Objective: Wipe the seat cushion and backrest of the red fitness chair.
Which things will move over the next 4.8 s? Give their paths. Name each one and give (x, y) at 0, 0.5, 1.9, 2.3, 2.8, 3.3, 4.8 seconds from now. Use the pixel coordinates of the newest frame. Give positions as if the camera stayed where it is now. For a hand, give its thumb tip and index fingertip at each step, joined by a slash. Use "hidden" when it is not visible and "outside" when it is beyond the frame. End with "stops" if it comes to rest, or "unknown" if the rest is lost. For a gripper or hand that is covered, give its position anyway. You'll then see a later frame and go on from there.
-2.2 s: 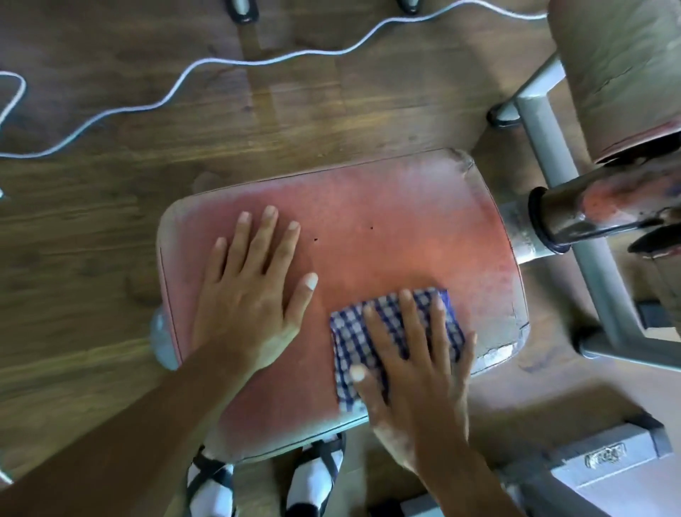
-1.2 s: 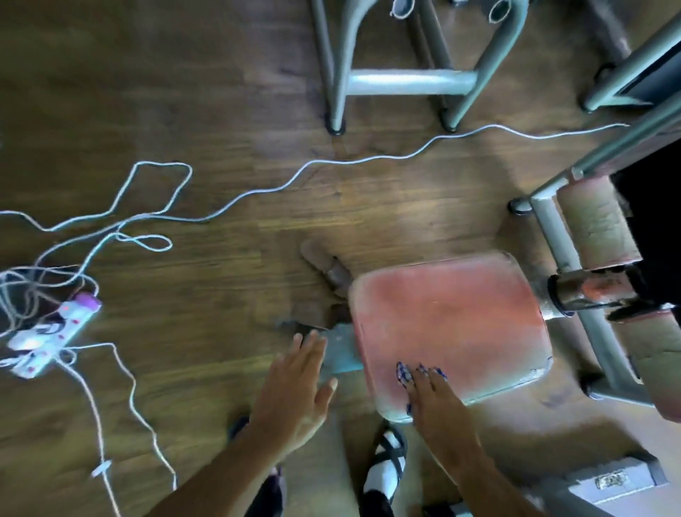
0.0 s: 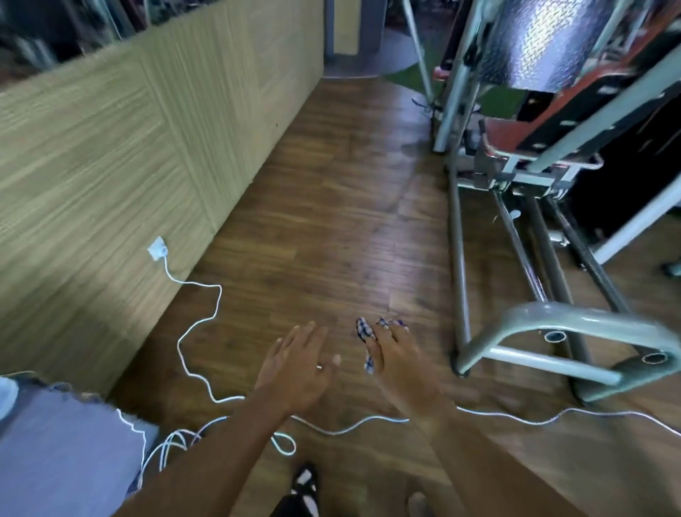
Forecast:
blue and white checkered cloth: (375, 334) (407, 217) (501, 77) (558, 66) (661, 6) outside outside
left hand: (339, 354)/(326, 324) (377, 210)/(372, 197) (489, 66)/(488, 71) (547, 52)/(553, 58) (637, 27)/(659, 26) (673, 47)/outside (665, 54)/outside
right hand: (373, 353)/(365, 328) (405, 217)/(404, 218) (497, 75)/(499, 79) (550, 71)/(558, 67) (652, 6)/(670, 7) outside outside

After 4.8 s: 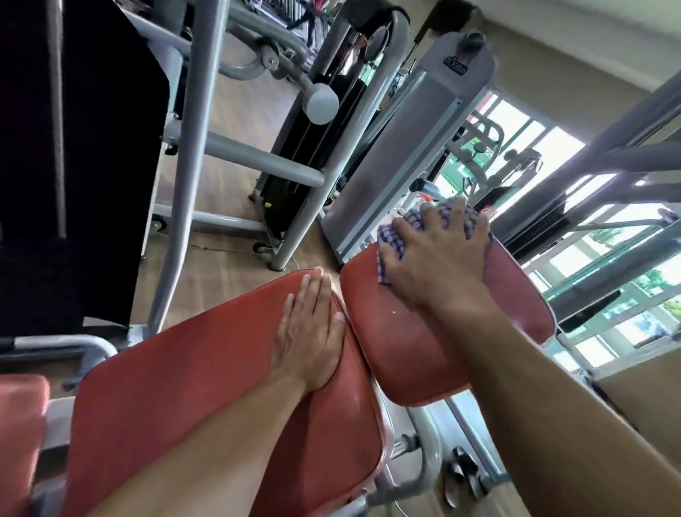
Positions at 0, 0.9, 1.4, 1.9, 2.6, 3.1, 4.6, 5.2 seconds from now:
blue and white checkered cloth: (426, 237) (477, 316) (443, 282) (384, 273) (400, 329) (304, 324) (328, 410) (316, 482)
left hand: (336, 312)/(325, 269) (337, 312)/(325, 271) (338, 312)/(325, 270) (335, 312)/(325, 273) (332, 307)/(328, 273) (308, 323)/(297, 287) (372, 413)/(358, 361) (362, 496)/(348, 435)
right hand: (381, 242)/(395, 219) (433, 329)/(453, 292) (400, 297)/(415, 258) (345, 285)/(351, 253) (365, 347)/(372, 319) (319, 313)/(310, 272) (379, 329)/(371, 289) (348, 372)/(342, 327)

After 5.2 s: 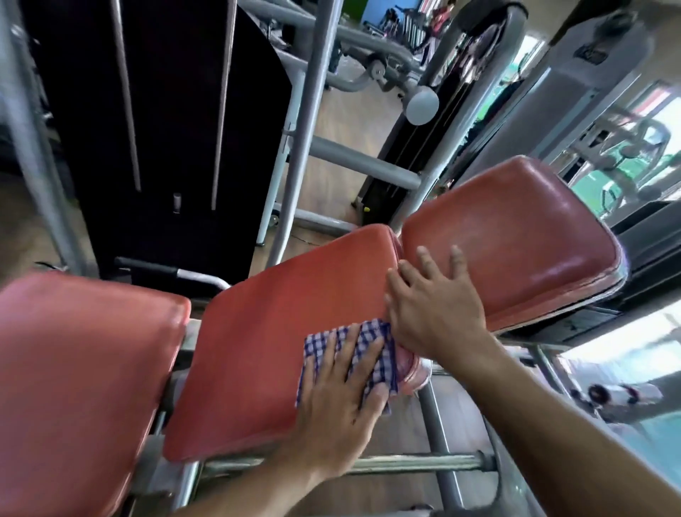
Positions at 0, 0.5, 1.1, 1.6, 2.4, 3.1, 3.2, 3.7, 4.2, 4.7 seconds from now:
blue and white checkered cloth: (347, 362) (344, 263) (323, 262) (319, 373) (311, 256) (291, 376) (287, 366) (294, 262) (259, 378) (262, 305)
left hand: (384, 383)/(381, 337) (369, 269)/(374, 241) (351, 266)/(352, 240) (358, 392)/(355, 348) (332, 253)/(336, 235) (316, 395)/(325, 361) (310, 378)/(319, 345) (311, 254)/(316, 242) (284, 394)/(293, 360) (283, 297)/(283, 276)
right hand: (389, 288)/(393, 261) (374, 306)/(384, 275) (368, 301)/(373, 269) (361, 307)/(369, 279) (357, 303)/(358, 280) (321, 287)/(322, 265) (316, 287)/(321, 265) (316, 289)/(321, 264) (312, 290)/(319, 270) (290, 304)/(299, 282)

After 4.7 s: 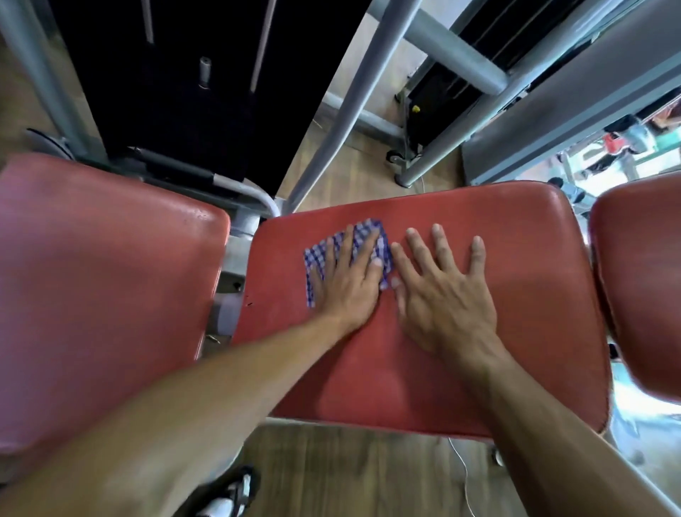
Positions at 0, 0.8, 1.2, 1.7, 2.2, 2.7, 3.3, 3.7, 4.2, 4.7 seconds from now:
blue and white checkered cloth: (346, 261) (318, 347) (303, 309) (305, 224) (268, 362) (266, 274) (265, 243) (244, 345) (242, 360) (110, 298)
left hand: (377, 257)/(374, 226) (346, 356)/(351, 319) (328, 306)/(327, 276) (324, 219)/(332, 199) (292, 372)/(300, 337) (285, 271)/(285, 245) (273, 244)/(275, 226) (258, 350)/(266, 320) (251, 357)/(255, 345) (103, 297)/(121, 287)
right hand: (398, 278)/(403, 244) (346, 258)/(346, 227) (333, 261)/(336, 228) (336, 261)/(338, 231) (293, 267)/(293, 239) (294, 267)/(296, 239) (292, 268)/(294, 238) (286, 268)/(289, 238) (272, 310)/(270, 282) (181, 309)/(181, 282)

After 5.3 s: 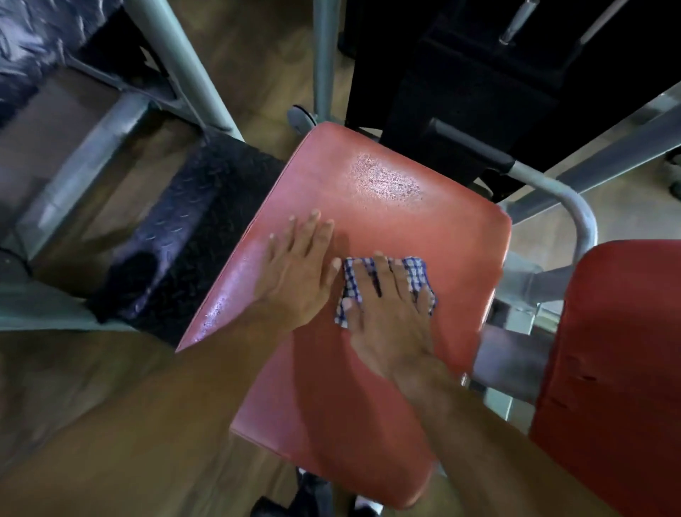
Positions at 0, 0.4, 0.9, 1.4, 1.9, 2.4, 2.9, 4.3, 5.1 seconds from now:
blue and white checkered cloth: (384, 289) (440, 240) (443, 218) (435, 192) (322, 166) (390, 166) (456, 212) (382, 160) (349, 247)
left hand: (335, 257)/(326, 216) (323, 248)/(304, 211) (324, 250)/(305, 215) (324, 250)/(297, 215) (323, 251)/(280, 215) (323, 251)/(281, 217) (324, 249)/(281, 212) (322, 250)/(281, 214) (293, 300)/(274, 263)
right hand: (352, 297)/(359, 257) (408, 247)/(416, 216) (411, 226)/(416, 196) (404, 186)/(413, 156) (293, 181)/(282, 152) (365, 177)/(364, 149) (425, 216)/(434, 187) (356, 166)/(356, 137) (319, 257)/(319, 220)

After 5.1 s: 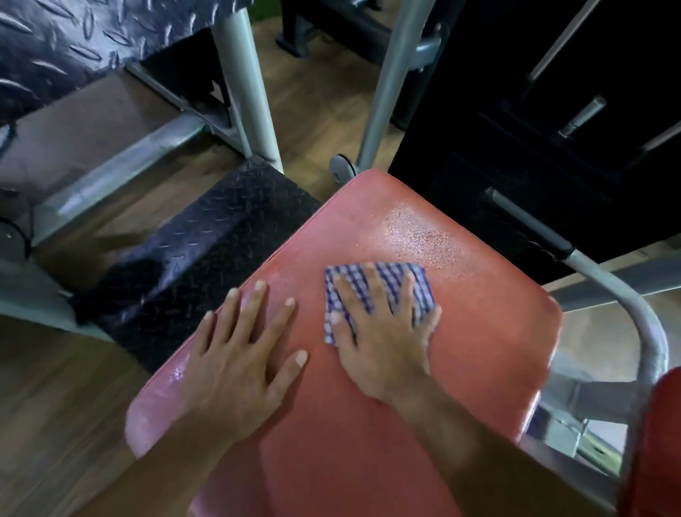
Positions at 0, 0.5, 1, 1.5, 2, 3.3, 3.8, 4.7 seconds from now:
blue and white checkered cloth: (378, 302) (364, 271) (410, 407) (312, 249) (463, 413) (282, 293) (233, 413) (305, 364)
left hand: (300, 350)/(287, 301) (296, 355)/(282, 303) (295, 354)/(281, 301) (293, 350)/(248, 292) (294, 351)/(252, 295) (323, 316)/(319, 275) (279, 445)/(286, 390) (304, 349)/(309, 310)
right hand: (342, 305)/(350, 263) (330, 281)/(332, 246) (366, 415)/(373, 376) (268, 249)/(270, 223) (416, 418)/(425, 389) (391, 354)/(400, 313) (393, 354)/(402, 313) (318, 360)/(323, 315)

